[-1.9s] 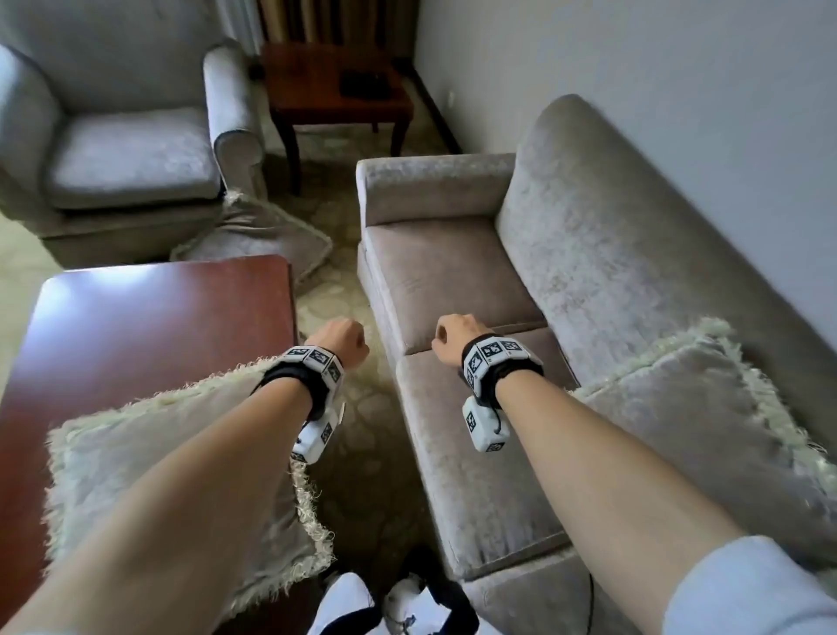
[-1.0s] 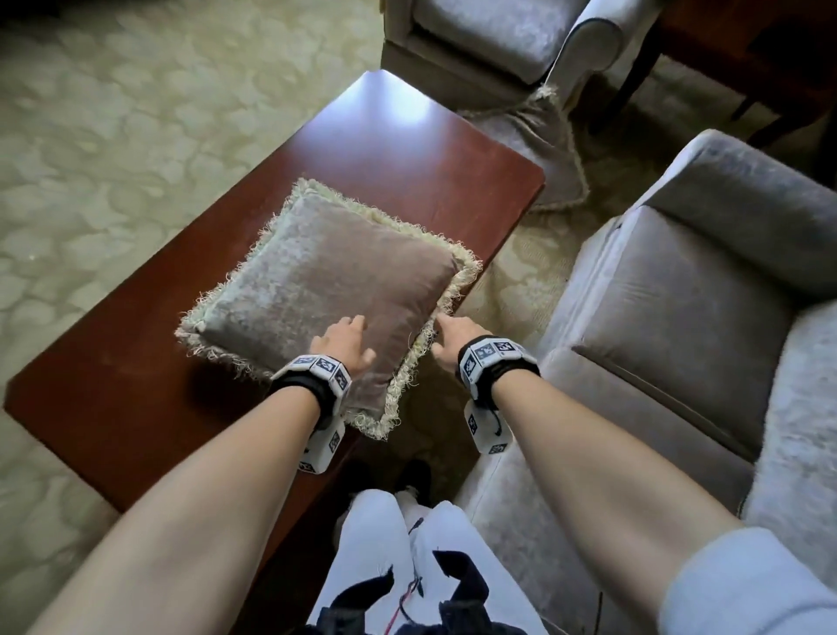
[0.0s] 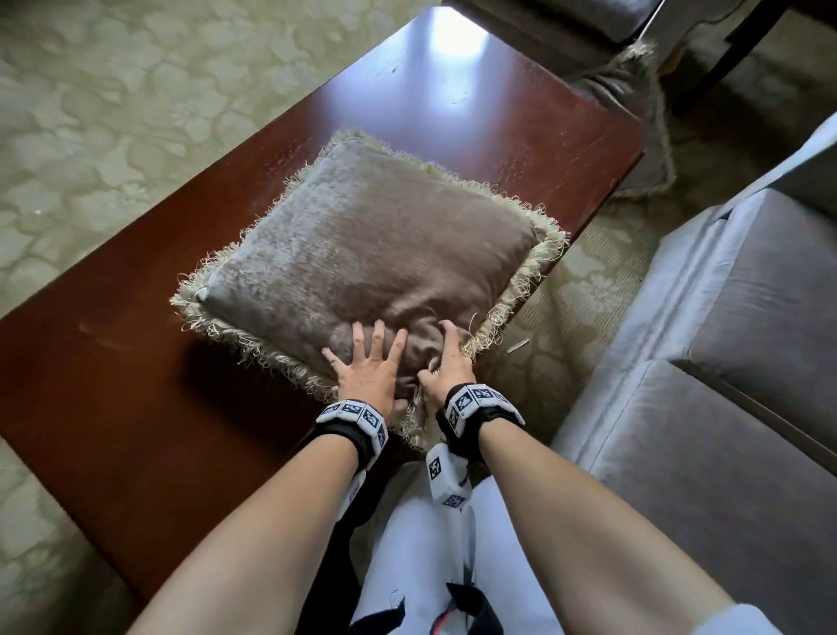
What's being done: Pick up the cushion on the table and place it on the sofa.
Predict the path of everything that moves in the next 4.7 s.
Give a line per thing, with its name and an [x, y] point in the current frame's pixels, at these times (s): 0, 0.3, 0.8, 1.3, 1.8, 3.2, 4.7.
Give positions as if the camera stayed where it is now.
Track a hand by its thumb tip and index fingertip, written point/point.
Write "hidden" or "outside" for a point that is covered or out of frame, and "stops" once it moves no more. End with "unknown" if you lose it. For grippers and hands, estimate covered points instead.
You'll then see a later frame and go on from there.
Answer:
fringed taupe velvet cushion: [375, 266] [407, 235] [680, 172] outside hidden outside outside
left hand: [411, 402]/[402, 327] [440, 383]/[415, 290] [614, 289]/[624, 137] outside outside outside outside
right hand: [426, 372]/[440, 323] [457, 333]/[446, 309] [701, 247]/[655, 244] outside unknown

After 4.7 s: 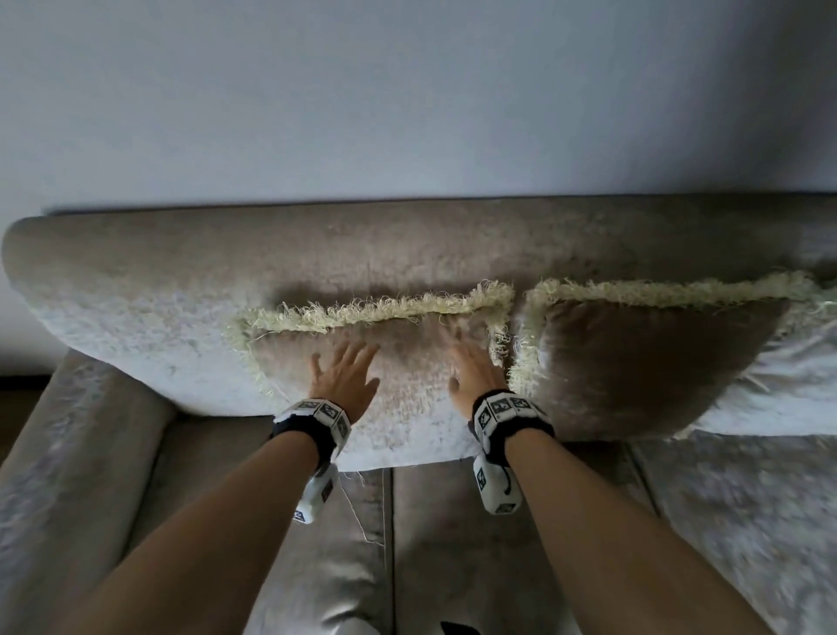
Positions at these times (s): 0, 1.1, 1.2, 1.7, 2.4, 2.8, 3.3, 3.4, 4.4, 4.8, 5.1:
fringed taupe velvet cushion: [399, 382] [377, 374] [376, 375] [381, 378] [381, 378] [381, 378] [381, 382] [383, 384] [433, 373] [436, 371] [429, 372]
left hand: [380, 374]/[378, 340] [360, 427]/[330, 391] [393, 448]/[381, 402] [353, 453]/[344, 430] [320, 429]/[317, 430] [342, 371]/[340, 358] [323, 384]/[313, 318] [316, 389]/[310, 328] [373, 367]/[362, 316] [441, 384]/[416, 323] [431, 437]/[436, 402]
right hand: [453, 379]/[444, 341] [426, 418]/[439, 379] [396, 443]/[384, 399] [434, 442]/[439, 401] [442, 406]/[454, 416] [433, 364]/[434, 351] [443, 350]/[441, 307] [453, 351]/[454, 317] [514, 334]/[515, 313] [469, 383]/[463, 322] [456, 418]/[451, 415]

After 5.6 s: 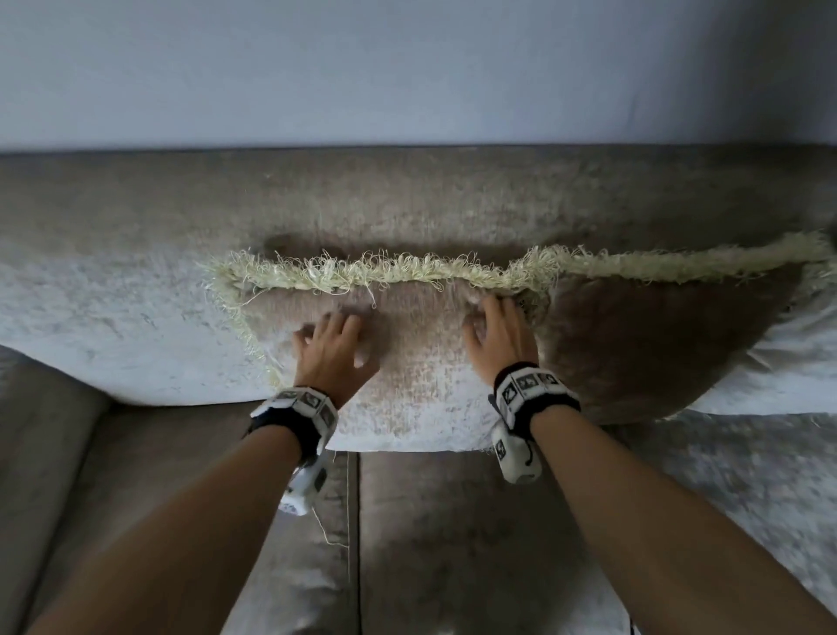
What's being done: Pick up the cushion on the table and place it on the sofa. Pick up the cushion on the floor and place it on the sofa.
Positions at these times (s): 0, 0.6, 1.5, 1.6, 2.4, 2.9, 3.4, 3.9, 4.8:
left hand: [377, 359]/[359, 335] [319, 362]/[300, 362] outside outside unknown
right hand: [469, 316]/[477, 313] [499, 336]/[506, 360] outside outside unknown

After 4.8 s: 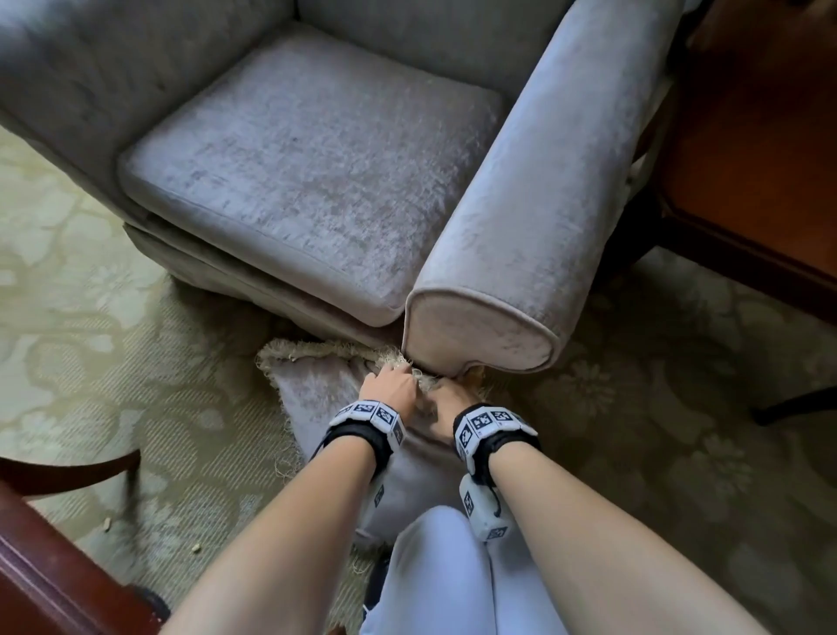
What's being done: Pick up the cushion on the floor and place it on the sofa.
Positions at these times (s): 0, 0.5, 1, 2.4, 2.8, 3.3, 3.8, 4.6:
fringed taupe velvet cushion: [399, 445] [380, 475] [452, 546] hidden hidden hidden hidden hidden
left hand: [409, 390]/[415, 388] [437, 428]/[428, 451] [386, 524]/[431, 429] unknown
right hand: [423, 418]/[423, 402] [436, 438]/[433, 415] [508, 516]/[501, 509] unknown

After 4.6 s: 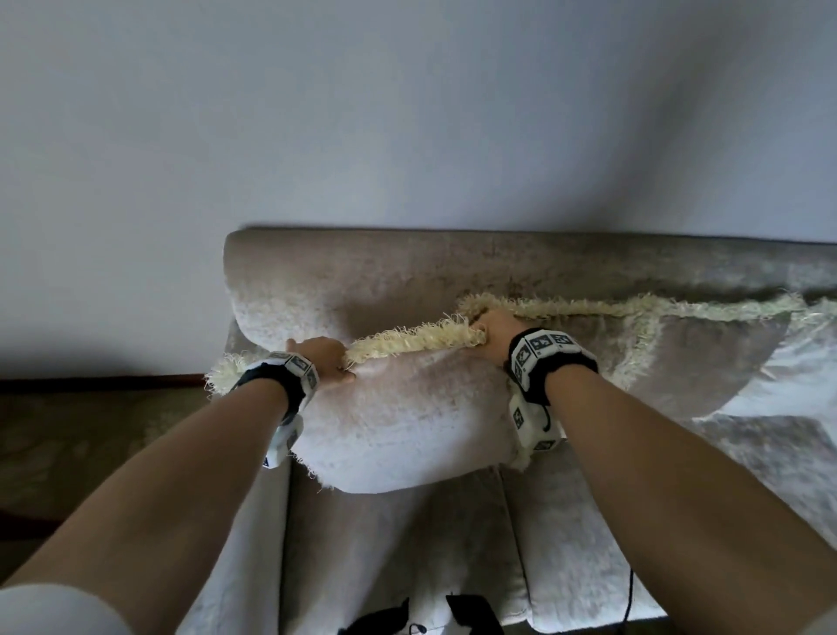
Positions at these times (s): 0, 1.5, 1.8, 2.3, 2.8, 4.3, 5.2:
fringed taupe velvet cushion: [392, 412] [379, 353] [370, 355] [368, 359] [368, 360] [366, 364] [381, 353]
left hand: [354, 373]/[337, 367] [346, 319]/[339, 299] [363, 359]/[360, 322] [306, 405]/[290, 363] [351, 427]/[354, 421] [319, 352]/[301, 287] [324, 330]/[316, 318]
right hand: [463, 354]/[474, 356] [439, 320]/[450, 303] [380, 364]/[378, 321] [422, 374]/[421, 338] [382, 419]/[381, 417] [407, 327]/[411, 276] [455, 316]/[463, 315]

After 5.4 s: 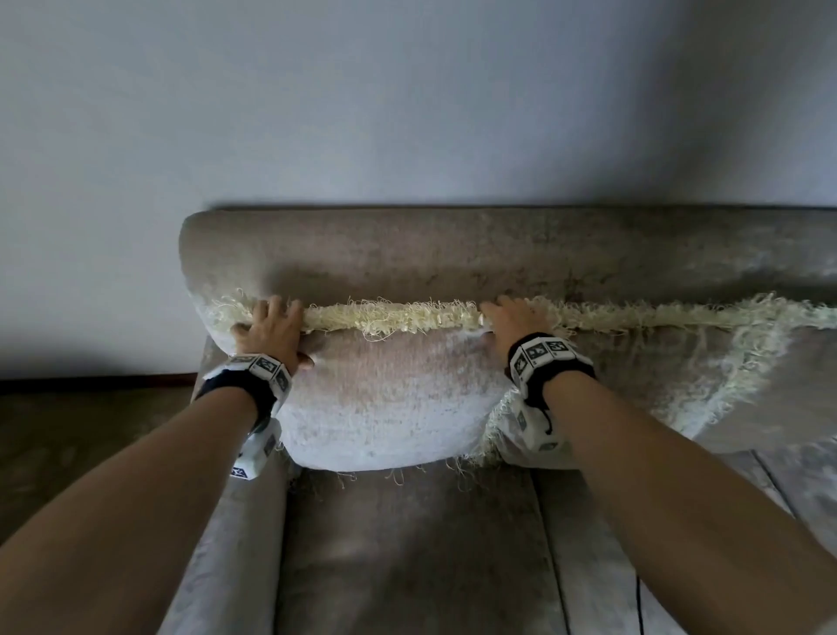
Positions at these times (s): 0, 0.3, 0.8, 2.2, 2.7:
left hand: [313, 367]/[298, 316] [319, 371]/[305, 333] [307, 343]/[288, 346] [349, 464]/[349, 444] [330, 468]/[329, 458]
right hand: [496, 332]/[484, 308] [474, 350]/[469, 322] [473, 327]/[466, 317] [450, 438]/[456, 403] [449, 454]/[445, 437]

